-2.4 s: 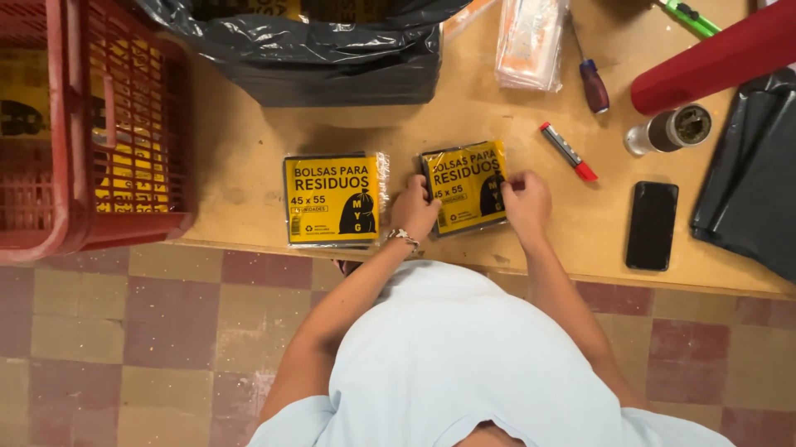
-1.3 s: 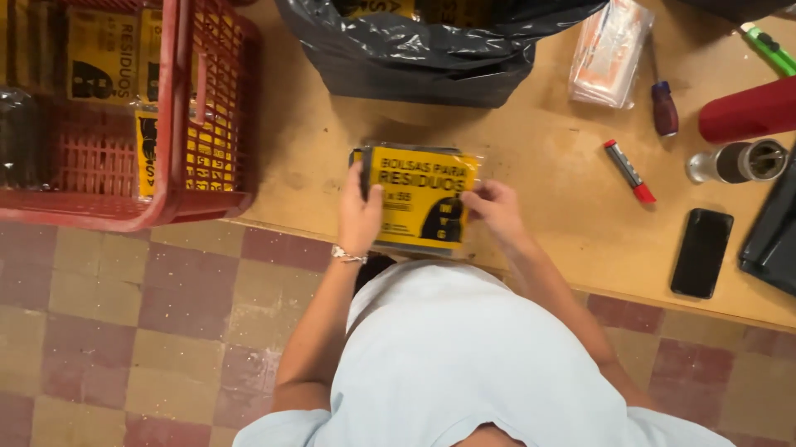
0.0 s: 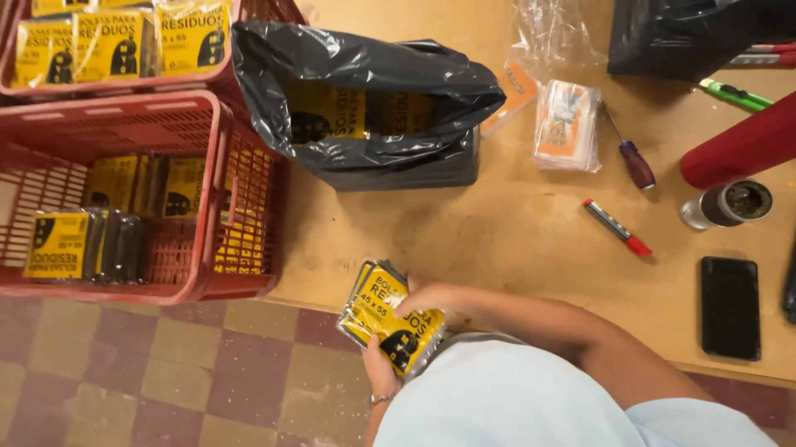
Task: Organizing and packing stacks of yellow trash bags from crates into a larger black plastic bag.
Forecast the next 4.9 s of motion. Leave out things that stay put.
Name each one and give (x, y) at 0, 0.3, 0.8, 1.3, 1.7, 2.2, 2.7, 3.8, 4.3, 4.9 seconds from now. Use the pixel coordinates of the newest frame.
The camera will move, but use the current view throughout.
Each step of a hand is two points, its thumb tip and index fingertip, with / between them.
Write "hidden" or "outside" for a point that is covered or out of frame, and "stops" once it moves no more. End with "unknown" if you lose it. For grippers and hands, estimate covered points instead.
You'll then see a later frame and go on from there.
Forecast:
large black plastic bag: (371, 109) (371, 109) (371, 109) (376, 116) (371, 120) (387, 114) (377, 95) (384, 139) stops
stack of yellow trash bag packs: (392, 318) (363, 273) (402, 111) (430, 94) (413, 99) (413, 77) (414, 86) hidden hidden hidden
left hand: (376, 336)/(378, 324) (340, 302)/(304, 265) (372, 90)/(361, 113) (428, 156)/(393, 166) (447, 175)/(444, 171) (432, 103)/(437, 80) (440, 114)/(446, 72) outside (16, 377)/(29, 372) (8, 384)/(22, 381)
right hand: (395, 317)/(394, 305) (398, 267)/(371, 235) (417, 91)/(417, 100) (437, 85)/(453, 82) (420, 107)/(447, 86) outside outside (335, 166)/(323, 137) (71, 251)/(128, 235) (80, 244)/(106, 245)

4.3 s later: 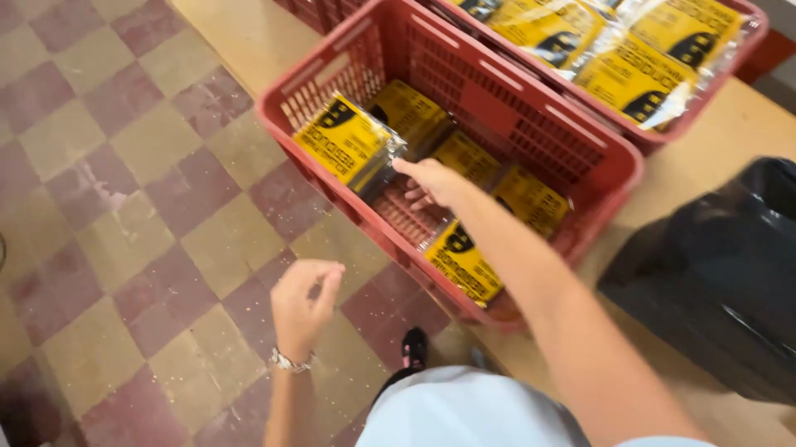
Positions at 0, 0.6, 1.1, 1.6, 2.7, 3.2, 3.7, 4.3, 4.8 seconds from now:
stack of yellow trash bag packs: (346, 140) (348, 140) (354, 138) (387, 105) outside outside outside stops
yellow trash bag pack: hidden hidden hidden hidden hidden hidden outside outside (641, 424)
left hand: (337, 269)/(341, 270) (287, 248)/(297, 254) (349, 115)/(340, 111) (310, 98)/(296, 82) outside outside/(778, 435) outside outside (590, 393)/(583, 376)
right hand: (391, 160)/(413, 169) (368, 143)/(371, 154) (359, 127)/(363, 138) (425, 97)/(407, 110) outside outside outside outside outside

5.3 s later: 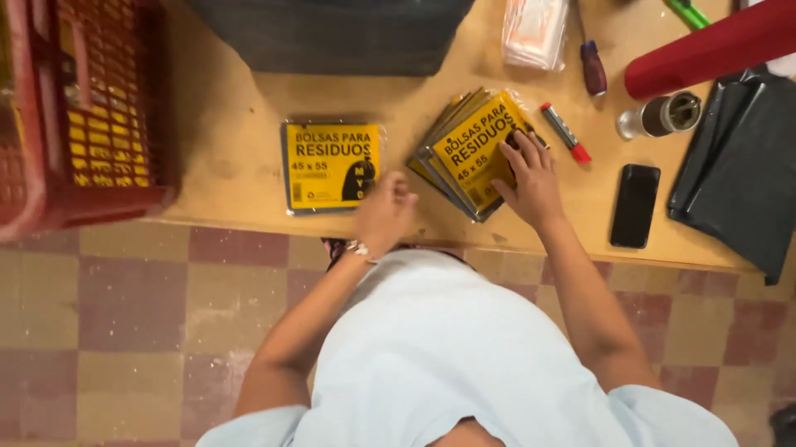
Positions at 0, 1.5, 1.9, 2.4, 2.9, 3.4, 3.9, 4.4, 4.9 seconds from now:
yellow trash bag pack: (485, 149) (482, 160) (496, 160) (352, 172) (337, 167) (325, 164) (325, 164) (325, 164) hidden
yellow trash bag pack: hidden hidden hidden (461, 151) (461, 151) (475, 156) (493, 147) (389, 153) (325, 165)
left hand: (412, 197)/(400, 180) (456, 166)/(437, 165) (468, 167)/(454, 156) (321, 179)/(298, 163) (307, 164)/(280, 146) (453, 178)/(439, 169) (476, 167)/(454, 168) (353, 166)/(343, 159) (348, 174)/(340, 161)
right hand: (494, 181)/(502, 146) (501, 148)/(533, 125) (519, 142)/(533, 128) (390, 166)/(392, 154) (404, 163)/(408, 152) (502, 150)/(520, 138) (521, 130)/(528, 132) (424, 159)/(430, 151) (446, 165)/(449, 149)

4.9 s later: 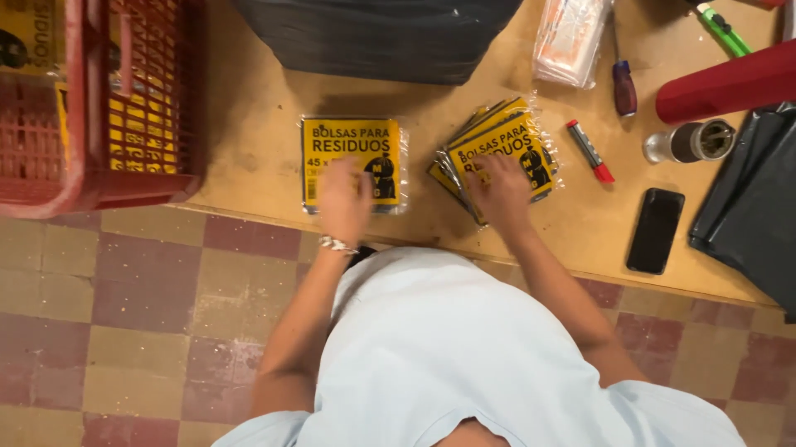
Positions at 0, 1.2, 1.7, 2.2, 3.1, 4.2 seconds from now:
yellow trash bag pack: (502, 161) (428, 177) (345, 172) (345, 172) (345, 172) hidden
stack of yellow trash bag packs: hidden hidden (505, 150) (511, 148) (390, 169) (351, 151)
left hand: (368, 175)/(362, 161) (393, 168)/(374, 162) (337, 171)/(313, 155) (482, 195)/(458, 178) (361, 173)/(347, 161) (319, 171)/(299, 118)
right hand: (467, 174)/(472, 159) (454, 163)/(465, 150) (430, 167)/(428, 154) (499, 186)/(507, 154) (441, 171)/(448, 164) (360, 193)/(382, 160)

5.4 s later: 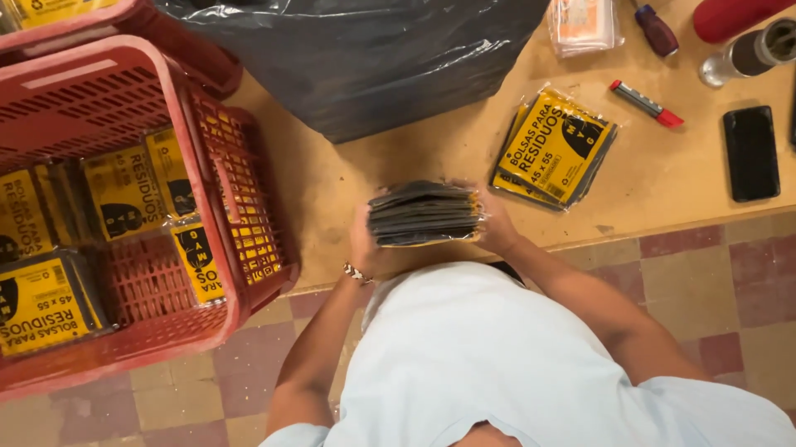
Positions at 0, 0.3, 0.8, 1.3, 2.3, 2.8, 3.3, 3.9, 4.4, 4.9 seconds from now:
large black plastic bag: (373, 62) (373, 62) (373, 62) (394, 32) (441, 7) (441, 7) (441, 7) (441, 7) (441, 7) (384, 16)
stack of yellow trash bag packs: (425, 215) (421, 196) (428, 199) (435, 203) (432, 197) (430, 211) (381, 259) (432, 36) (359, 15) (313, 9)
left hand: (392, 232)/(379, 199) (397, 219)/(378, 181) (421, 213)/(394, 195) (336, 33)/(360, 22) (445, 177)/(424, 150) (447, 212)/(415, 179) (371, 281)/(346, 259) (422, 13)/(399, 39) outside/(206, 20) outside
right hand: (443, 228)/(454, 179) (442, 214)/(444, 185) (431, 203)/(448, 185) outside (451, 263)/(459, 284) (430, 218)/(443, 236) (401, 264)/(391, 244) (465, 23)/(448, 48) outside (289, 14)/outside

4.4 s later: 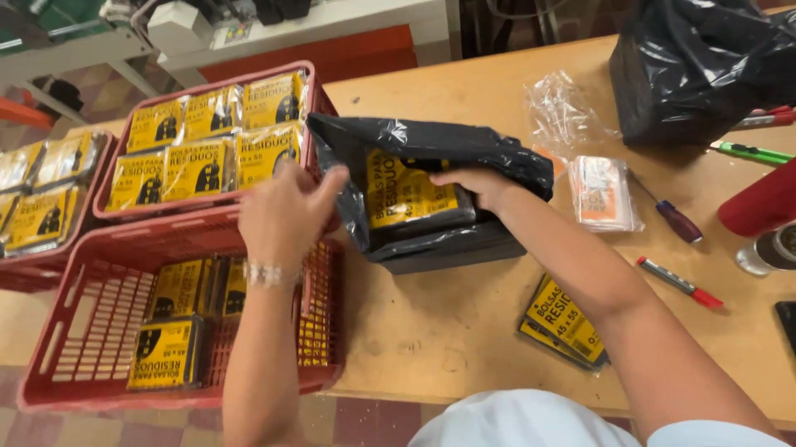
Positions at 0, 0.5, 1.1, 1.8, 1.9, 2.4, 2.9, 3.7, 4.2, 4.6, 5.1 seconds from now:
large black plastic bag: (429, 192) (427, 191) (407, 217) stops
stack of yellow trash bag packs: (563, 323) (563, 323) (563, 323) (563, 323) (563, 323) (563, 323) (563, 323) (550, 315) (558, 323) (452, 328) (440, 335)
stack of yellow trash bag packs: (413, 189) (385, 184) (385, 205) (385, 205) (385, 205) (385, 205) (385, 205) hidden hidden hidden hidden
yellow trash bag pack: hidden hidden hidden (573, 309) (569, 316) (572, 318) (546, 338) (462, 343) (405, 367) hidden hidden
left hand: (354, 175)/(313, 195) (327, 170)/(329, 177) (317, 232)/(332, 271) (545, 322)/(533, 331) (545, 324)/(531, 329) (553, 320)/(519, 311) (534, 342)/(496, 328) (441, 343)/(417, 337) (323, 376)/(329, 370) (186, 316)/(174, 311) (249, 285)/(223, 288)
right hand: (433, 180)/(445, 178) (365, 188)/(398, 160) (427, 225)/(445, 222) (602, 316)/(618, 302) (599, 327)/(618, 316) (605, 327)/(622, 331) (581, 344)/(593, 343) (577, 303)/(593, 295) (590, 315)/(600, 313) (493, 318)/(501, 322) (482, 332)/(491, 326)

